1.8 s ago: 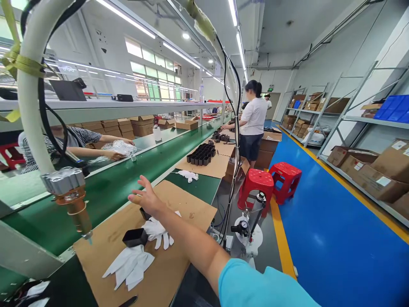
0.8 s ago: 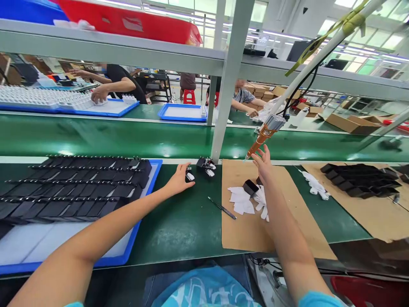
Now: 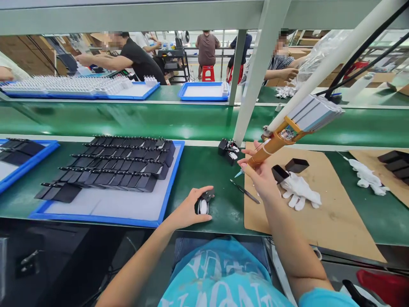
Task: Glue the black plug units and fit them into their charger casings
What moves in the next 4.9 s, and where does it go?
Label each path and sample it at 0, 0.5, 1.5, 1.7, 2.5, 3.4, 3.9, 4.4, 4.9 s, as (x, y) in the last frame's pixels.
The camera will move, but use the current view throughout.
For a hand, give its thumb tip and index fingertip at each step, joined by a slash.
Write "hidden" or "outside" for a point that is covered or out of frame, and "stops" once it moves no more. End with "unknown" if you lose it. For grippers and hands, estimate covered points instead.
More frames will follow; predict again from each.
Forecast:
gold and silver glue dispenser: (288, 134) (269, 152) (267, 152) (266, 152) (262, 152) (281, 150) (286, 150) stops
black charger with plug unit: (203, 205) (202, 206) (203, 204) (202, 202) (206, 202) (202, 192) (201, 193) (201, 195) (200, 198)
left hand: (210, 217)/(211, 187) (205, 213)/(203, 194) (209, 207)/(205, 196) (209, 205)/(205, 193) (215, 204)/(211, 192) (204, 192)/(206, 185) (204, 198)/(209, 185) (208, 196)/(209, 190) (195, 185)/(198, 181)
right hand: (243, 163)/(251, 142) (240, 179)/(232, 154) (248, 178)/(232, 165) (250, 178)/(233, 161) (247, 181)/(229, 162) (263, 175)/(247, 162) (264, 175)/(249, 168) (266, 177)/(249, 172) (265, 175)/(250, 167)

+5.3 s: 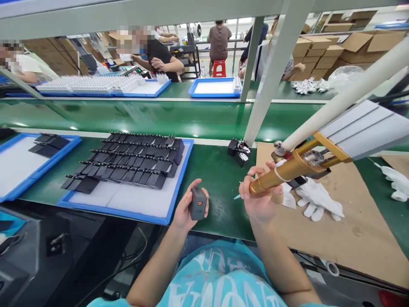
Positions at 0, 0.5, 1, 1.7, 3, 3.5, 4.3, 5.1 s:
gold and silver glue dispenser: (307, 159) (287, 169) (303, 155) (318, 166) (297, 160) (301, 163) (290, 160) (298, 156)
black charger with plug unit: (199, 204) (96, 192) (89, 182) (95, 186) stops
black charger with plug unit: (233, 147) (233, 147) (233, 147) (232, 145) (210, 208) (213, 210) (217, 207) (211, 200)
left hand: (193, 190)/(201, 181) (106, 191)/(87, 177) (98, 178)/(82, 164) (232, 154)/(236, 137) (214, 212)/(214, 199) (217, 216)/(217, 200) (223, 210)/(222, 197) (215, 205)/(213, 192)
right hand: (279, 183)/(267, 165) (278, 184)/(264, 163) (277, 180)/(265, 162) (294, 189)/(279, 181) (268, 189)/(250, 169) (270, 191)/(248, 181) (259, 190)/(242, 168) (270, 185)/(250, 175)

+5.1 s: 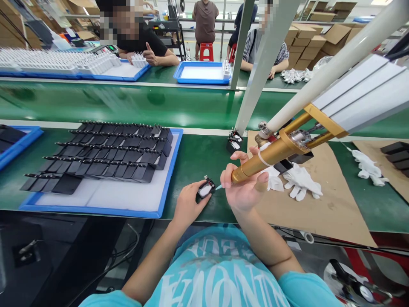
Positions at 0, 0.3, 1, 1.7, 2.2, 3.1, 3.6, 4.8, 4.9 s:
gold and silver glue dispenser: (295, 139) (299, 140) (305, 140) (303, 146) (324, 142) (321, 144) (313, 147) (298, 144) (299, 143)
black charger with plug unit: (204, 190) (205, 189) (210, 190) (202, 190) (189, 161) (187, 164) stops
black charger with plug unit: (234, 146) (234, 146) (234, 146) (234, 146) (234, 146) (211, 188) (211, 191) stops
left hand: (208, 194)/(206, 182) (202, 180)/(207, 172) (215, 192)/(214, 183) (198, 176)/(205, 175) (193, 161)/(190, 152) (212, 197)/(217, 177) (206, 185)/(205, 177) (217, 198)/(213, 188) (217, 196)/(213, 187)
right hand: (267, 170)/(246, 162) (271, 169)/(251, 162) (273, 168)/(256, 162) (283, 170)/(266, 159) (301, 169)/(284, 161) (298, 170)/(282, 163) (287, 170)/(269, 162) (271, 172)/(254, 155) (270, 173)/(253, 156)

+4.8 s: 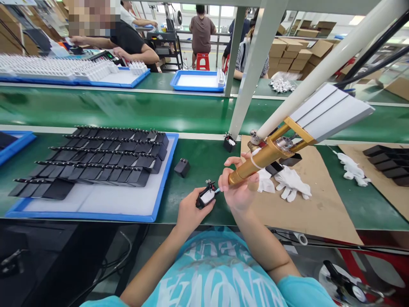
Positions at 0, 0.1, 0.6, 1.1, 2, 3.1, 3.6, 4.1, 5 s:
gold and silver glue dispenser: (279, 146) (279, 145) (274, 144) (281, 139) (296, 104) stops
black charger with plug unit: (206, 197) (205, 196) (209, 197) (201, 186) (207, 175) (209, 180) stops
left hand: (211, 200)/(208, 191) (211, 199)/(207, 190) (216, 198)/(213, 189) (206, 189)/(201, 178) (210, 180)/(209, 169) (214, 188)/(213, 174) stops
right hand: (257, 172)/(243, 157) (257, 172)/(242, 158) (247, 174)/(230, 169) (255, 167)/(244, 155) (237, 182)/(240, 181) (227, 184)/(218, 182) (226, 184)/(218, 182) (225, 185)/(218, 182) (225, 187)/(218, 185)

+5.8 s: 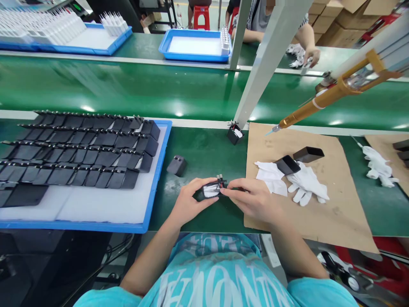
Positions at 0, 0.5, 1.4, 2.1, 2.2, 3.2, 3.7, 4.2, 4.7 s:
black charger with plug unit: (177, 165) (177, 165) (177, 165) (177, 165) (177, 165) (167, 191) (166, 204) (168, 205) (185, 191)
black charger with plug unit: (210, 189) (204, 184) (200, 188) (202, 184) (200, 182) (185, 185) (182, 195) (183, 196) (192, 184)
black tweezers: (235, 188) (228, 182) (229, 173) (226, 174) (227, 175) (224, 176) (221, 176) (221, 176) (226, 174)
left hand: (218, 198)/(217, 180) (210, 191)/(209, 176) (200, 189)/(210, 177) (206, 189)/(205, 179) (205, 182)/(202, 173) (148, 177)/(169, 159) (144, 194)/(165, 169) (149, 205)/(165, 176) (190, 185)/(187, 172)
right hand: (233, 195)/(223, 193) (239, 186)/(230, 184) (236, 177)/(229, 174) (235, 180)/(227, 175) (234, 180)/(227, 174) (232, 179)/(225, 176) (229, 179)/(223, 177) (230, 179)/(224, 177) (233, 175)/(228, 175)

